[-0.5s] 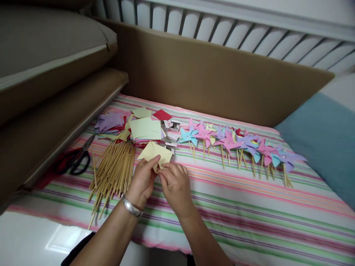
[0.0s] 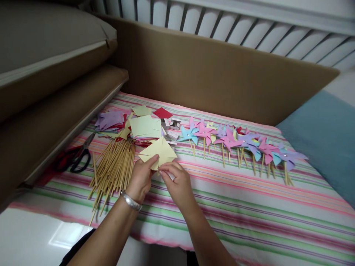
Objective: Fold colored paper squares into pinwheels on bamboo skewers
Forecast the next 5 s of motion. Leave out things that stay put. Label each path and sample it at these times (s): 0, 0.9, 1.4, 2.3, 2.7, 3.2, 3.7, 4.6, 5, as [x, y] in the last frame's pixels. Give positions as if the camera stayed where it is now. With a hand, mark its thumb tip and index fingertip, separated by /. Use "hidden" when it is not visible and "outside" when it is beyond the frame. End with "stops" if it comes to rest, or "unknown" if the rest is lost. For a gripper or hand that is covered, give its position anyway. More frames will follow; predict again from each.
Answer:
pale yellow paper pinwheel square: [158, 154] [167, 160] [168, 159] [169, 168] [171, 166] [151, 156] [160, 160] [165, 164] [166, 167]
left hand: [161, 155]/[159, 152] [168, 160]/[168, 159] [175, 163]/[174, 158] [172, 169]/[172, 162] [173, 167]/[173, 164] [153, 157]/[153, 155] [161, 163]/[161, 159] [168, 167]/[168, 165] [165, 170]/[167, 167]
right hand: [162, 171]/[158, 170] [170, 163]/[170, 165] [172, 162]/[173, 165] [174, 166]/[176, 152] [173, 166]/[175, 155] [171, 175]/[161, 165] [166, 168]/[166, 169] [167, 168]/[169, 169] [174, 166]/[180, 151]

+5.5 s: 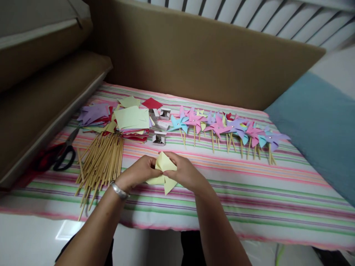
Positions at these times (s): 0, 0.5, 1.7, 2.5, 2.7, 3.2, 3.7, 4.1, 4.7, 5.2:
pale yellow paper pinwheel square: [164, 171] [172, 157] [159, 154] [145, 150] [149, 151] [155, 154] [148, 151] [148, 151] [154, 154] [155, 155]
left hand: [164, 174]/[166, 175] [158, 148]/[157, 141] [160, 152]/[159, 150] [146, 149]/[147, 146] [151, 151]/[151, 149] [155, 153]/[155, 151] [149, 149]/[148, 148] [149, 149]/[148, 147] [156, 153]/[156, 151] [158, 155]/[158, 154]
right hand: [168, 172]/[159, 159] [173, 156]/[174, 143] [162, 155]/[164, 144] [156, 161]/[151, 162] [156, 159]/[155, 159] [160, 156]/[159, 157] [160, 162]/[155, 163] [161, 162]/[154, 163] [156, 158]/[158, 160] [159, 156]/[161, 160]

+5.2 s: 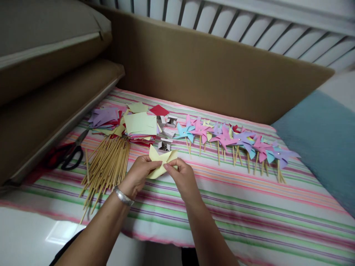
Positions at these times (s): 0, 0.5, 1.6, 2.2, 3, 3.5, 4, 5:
pale yellow paper pinwheel square: [163, 163] [163, 164] [169, 177] [176, 165] [154, 156] [151, 156] [148, 156] [145, 157]
left hand: [165, 162]/[165, 162] [167, 164]/[167, 163] [173, 180]/[176, 175] [171, 161]/[163, 146] [157, 154]/[156, 150] [154, 153]/[152, 150] [151, 154]/[150, 151] [148, 155]/[148, 152]
right hand: [166, 164]/[167, 168] [166, 165]/[169, 168] [174, 177]/[165, 164] [179, 164]/[187, 145] [173, 160]/[174, 151] [164, 167]/[165, 152] [164, 174]/[153, 167] [160, 174]/[150, 163]

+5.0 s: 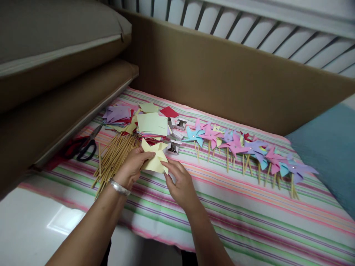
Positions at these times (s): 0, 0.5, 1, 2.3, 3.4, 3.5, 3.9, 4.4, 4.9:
pale yellow paper pinwheel square: [156, 156] [158, 157] [158, 157] [168, 166] [170, 168] [170, 169] [150, 149] [137, 142] [138, 142]
left hand: [159, 154]/[159, 151] [161, 155]/[160, 152] [162, 155]/[161, 152] [174, 167]/[173, 164] [173, 168]/[173, 163] [172, 170]/[172, 165] [153, 151]/[154, 143] [136, 143]/[138, 136] [139, 142]/[140, 136]
right hand: [169, 175]/[161, 162] [168, 170]/[162, 163] [170, 174]/[164, 170] [173, 167]/[173, 167] [171, 169]/[171, 165] [170, 170]/[171, 168] [181, 160]/[180, 155] [170, 148]/[171, 148] [168, 148]/[168, 146]

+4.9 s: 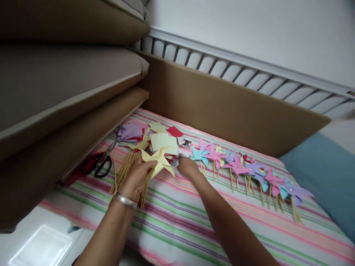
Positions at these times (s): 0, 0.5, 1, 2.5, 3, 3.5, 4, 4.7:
pale yellow paper pinwheel square: [159, 160] [158, 161] [163, 165] [171, 170] [180, 179] [183, 182] stops
small metal pin: hidden hidden [179, 195] [192, 181] [188, 185] [185, 185] [185, 186] hidden
left hand: [161, 161]/[160, 155] [160, 162]/[159, 157] [165, 167]/[164, 160] [173, 170]/[170, 167] [184, 179]/[181, 175] [188, 182]/[185, 178] stops
right hand: [177, 166]/[177, 164] [183, 186]/[181, 189] [183, 201]/[178, 196] [193, 181]/[190, 181] [191, 185]/[188, 185] [187, 185]/[185, 184] stops

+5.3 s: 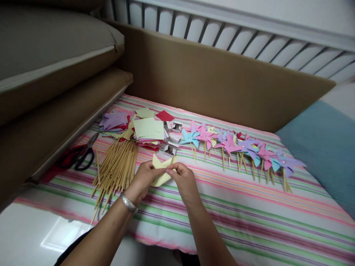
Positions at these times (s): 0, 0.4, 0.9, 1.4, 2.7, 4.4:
pale yellow paper pinwheel square: [164, 170] [163, 171] [164, 171] [164, 170] [165, 169] [88, 132]
left hand: [170, 169]/[168, 165] [169, 170]/[168, 168] [169, 171]/[169, 169] [169, 170]/[167, 169] [167, 170]/[167, 165] [95, 135]/[90, 132]
right hand: [167, 170]/[168, 170] [166, 170]/[168, 172] [166, 170]/[167, 172] [166, 170]/[167, 172] [167, 171]/[167, 169] [128, 157]/[135, 160]

